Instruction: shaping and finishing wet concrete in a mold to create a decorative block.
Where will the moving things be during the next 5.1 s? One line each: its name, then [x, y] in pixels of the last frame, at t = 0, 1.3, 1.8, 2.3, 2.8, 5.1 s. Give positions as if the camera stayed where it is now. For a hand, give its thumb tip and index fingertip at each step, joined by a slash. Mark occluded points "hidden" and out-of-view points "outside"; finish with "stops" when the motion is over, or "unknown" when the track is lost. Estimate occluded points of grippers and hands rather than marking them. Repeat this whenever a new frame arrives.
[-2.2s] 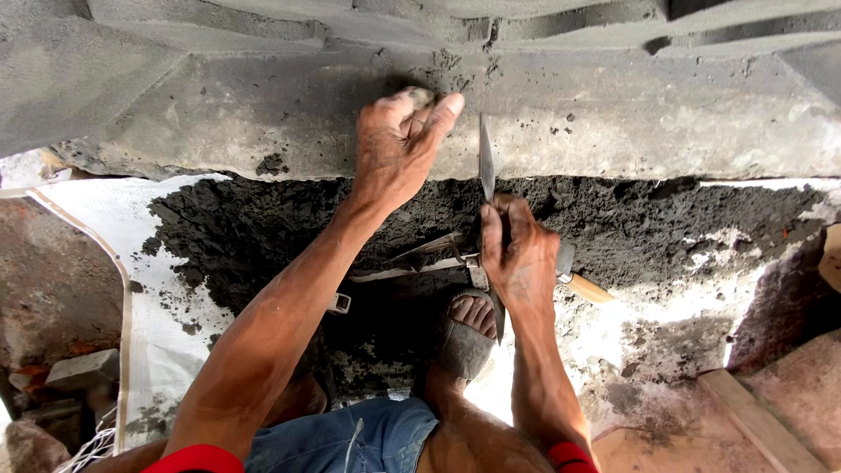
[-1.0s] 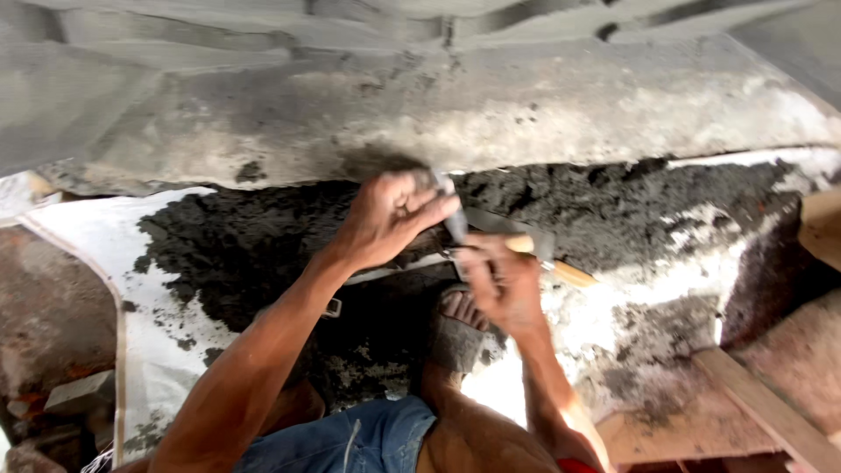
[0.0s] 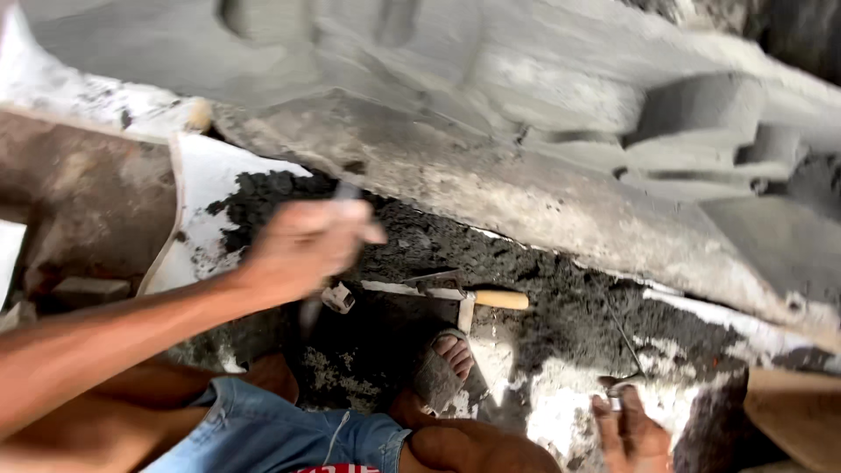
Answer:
double-ended pointed metal carving blade: [330, 250] [131, 164] [160, 160] [174, 170] [172, 178] [188, 211]
long flat-bladed trowel with wooden handle: [628, 377] [548, 151] [534, 157] [541, 159] [547, 160] [525, 272]
left hand: [358, 227]/[379, 244] [148, 171]/[183, 221] [176, 165]/[198, 216] [189, 163]/[232, 211] [183, 178]/[230, 219] [168, 207]/[225, 241]
right hand: [598, 401]/[603, 381] [537, 175]/[555, 177] [525, 174]/[541, 178] [532, 177]/[542, 180] [536, 179]/[546, 188] [533, 282]/[545, 312]

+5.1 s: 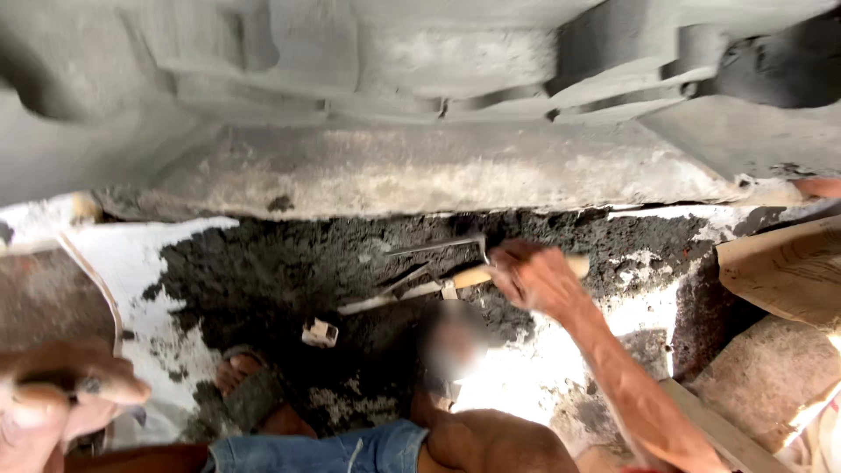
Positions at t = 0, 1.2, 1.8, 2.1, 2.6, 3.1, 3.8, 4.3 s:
double-ended pointed metal carving blade: [72, 392] [379, 244] [411, 312] [338, 273] [52, 346] outside [6, 341] [0, 341]
long flat-bladed trowel with wooden handle: [484, 252] [451, 301] [464, 322] [507, 342] [446, 238] [363, 169] [356, 169] [365, 156]
left hand: [37, 410]/[140, 392] [425, 235]/[421, 226] [470, 288]/[454, 290] [378, 233]/[377, 248] [154, 297]/[145, 366] [102, 338]/[54, 386] [122, 319]/[112, 353] [121, 320]/[110, 358]
right hand: [494, 260]/[516, 284] [452, 327]/[457, 357] [467, 362]/[455, 346] [511, 376]/[511, 396] [451, 253]/[452, 279] [369, 179]/[366, 197] [359, 175]/[369, 201] [373, 151]/[382, 194]

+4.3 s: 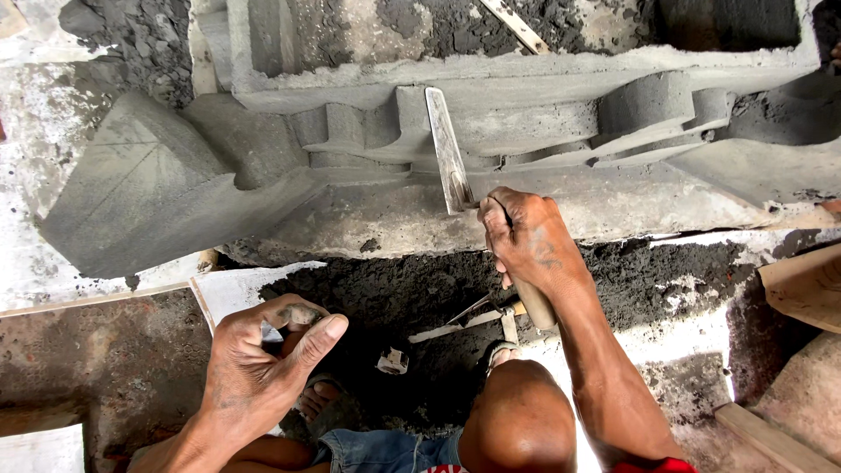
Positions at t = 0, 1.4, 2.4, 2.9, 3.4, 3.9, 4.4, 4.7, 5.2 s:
double-ended pointed metal carving blade: [271, 338] [444, 293] [459, 202] [457, 206] [459, 209] [474, 207] [468, 206] [551, 297] [422, 293]
long flat-bladed trowel with wooden handle: [473, 206] [561, 329] [597, 290] [597, 290] [597, 290] [597, 290] [597, 290] [597, 290] [580, 338]
left hand: [337, 324]/[326, 352] [453, 259]/[458, 289] [455, 180]/[461, 175] [448, 181]/[456, 177] [453, 180]/[461, 178] [477, 178]/[481, 178] [461, 179]/[471, 176] [483, 200]/[492, 210] [448, 285]/[431, 321]
right hand: [485, 202]/[489, 233] [558, 344]/[551, 355] [469, 196]/[464, 179] [468, 194]/[455, 180] [471, 196]/[457, 185] [473, 200]/[473, 178] [469, 208]/[468, 186] [539, 307]/[551, 285] [501, 451]/[516, 445]

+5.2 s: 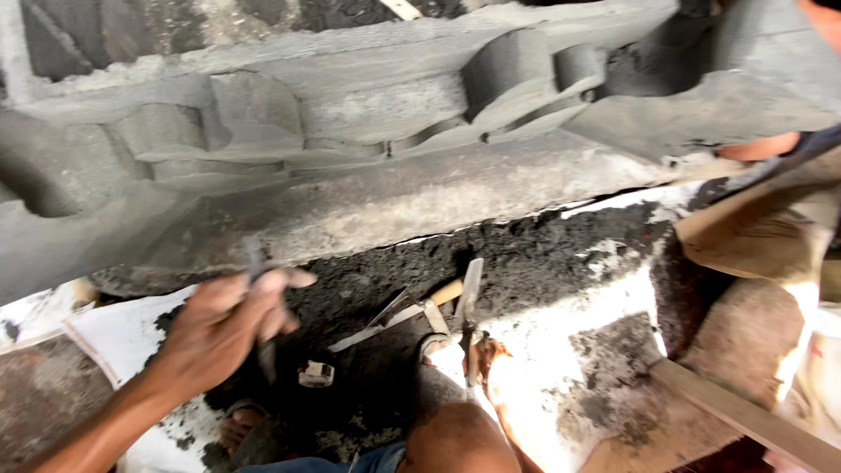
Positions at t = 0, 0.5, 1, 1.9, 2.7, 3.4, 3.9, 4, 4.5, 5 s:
double-ended pointed metal carving blade: [259, 309] [123, 383] [88, 433] [87, 410] [129, 364] [122, 360] [138, 358] [127, 354] [118, 371] [103, 384]
long flat-bladed trowel with wooden handle: [467, 326] [565, 296] [503, 268] [383, 202] [453, 189] [457, 211] [462, 201] [459, 194] [429, 193] [375, 203]
left hand: [288, 296]/[278, 338] [140, 387]/[168, 426] [105, 430]/[173, 394] [110, 415]/[175, 394] [151, 365]/[208, 354] [148, 361]/[204, 348] [164, 356]/[217, 344] [155, 353]/[210, 342] [142, 367]/[170, 392] [131, 380]/[159, 402]
right hand: [409, 455]/[431, 444] [554, 330]/[551, 324] [506, 292]/[505, 278] [405, 200]/[409, 217] [461, 184]/[461, 210] [469, 219]/[465, 248] [463, 197]/[459, 219] [463, 196]/[463, 220] [433, 186]/[432, 216] [382, 202]/[378, 224]

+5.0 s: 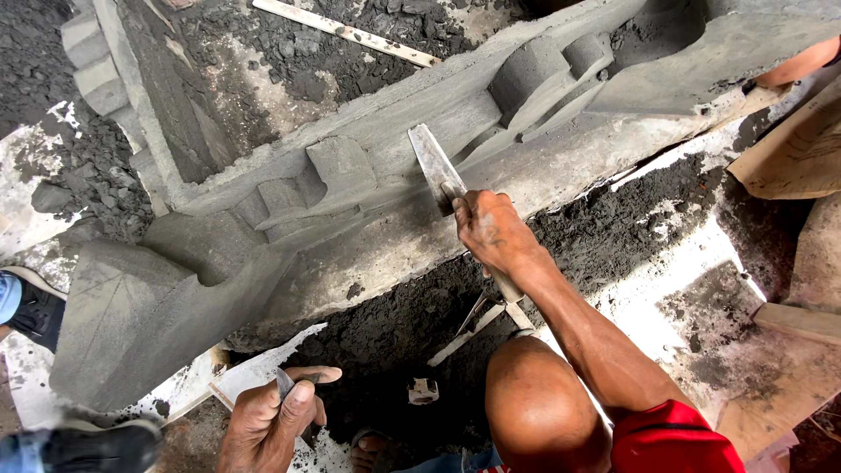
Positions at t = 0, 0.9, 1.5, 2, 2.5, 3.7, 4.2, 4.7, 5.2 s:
double-ended pointed metal carving blade: [288, 393] [294, 389] [292, 397] [286, 388] [373, 347] [590, 205] [599, 115] [597, 117] [579, 209]
long flat-bladed trowel with wooden handle: [457, 204] [506, 250] [427, 229] [506, 215] [602, 237] [622, 281] stops
left hand: [308, 385]/[327, 404] [310, 385]/[338, 373] [307, 389]/[337, 381] [302, 374]/[334, 373] [373, 316]/[385, 350] [610, 161]/[581, 192] [623, 118]/[606, 106] [637, 113]/[618, 104] [568, 188]/[551, 197]
right hand: [455, 208]/[456, 227] [511, 259]/[505, 272] [425, 239]/[418, 238] [495, 245]/[494, 240] [600, 266]/[601, 244] [588, 208]/[578, 230] [583, 121]/[571, 124] [585, 122]/[566, 127] [620, 206]/[599, 189]

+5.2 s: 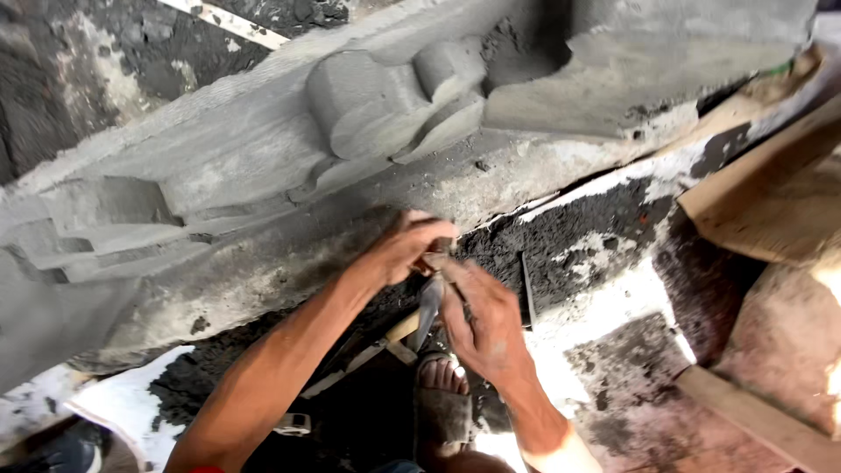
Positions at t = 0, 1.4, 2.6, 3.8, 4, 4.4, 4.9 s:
double-ended pointed metal carving blade: [438, 265] [552, 107] [559, 110] [554, 124] [543, 125] [523, 155] [429, 305]
left hand: [451, 226]/[441, 231] [539, 97]/[565, 83] [552, 96]/[578, 88] [553, 110]/[571, 101] [542, 108]/[560, 106] [533, 136]/[542, 134] [455, 276]/[456, 289]
right hand: [445, 289]/[426, 263] [552, 99]/[554, 87] [563, 96]/[558, 109] [560, 111]/[551, 119] [549, 110]/[540, 122] [536, 153]/[536, 174] [542, 96]/[552, 17]

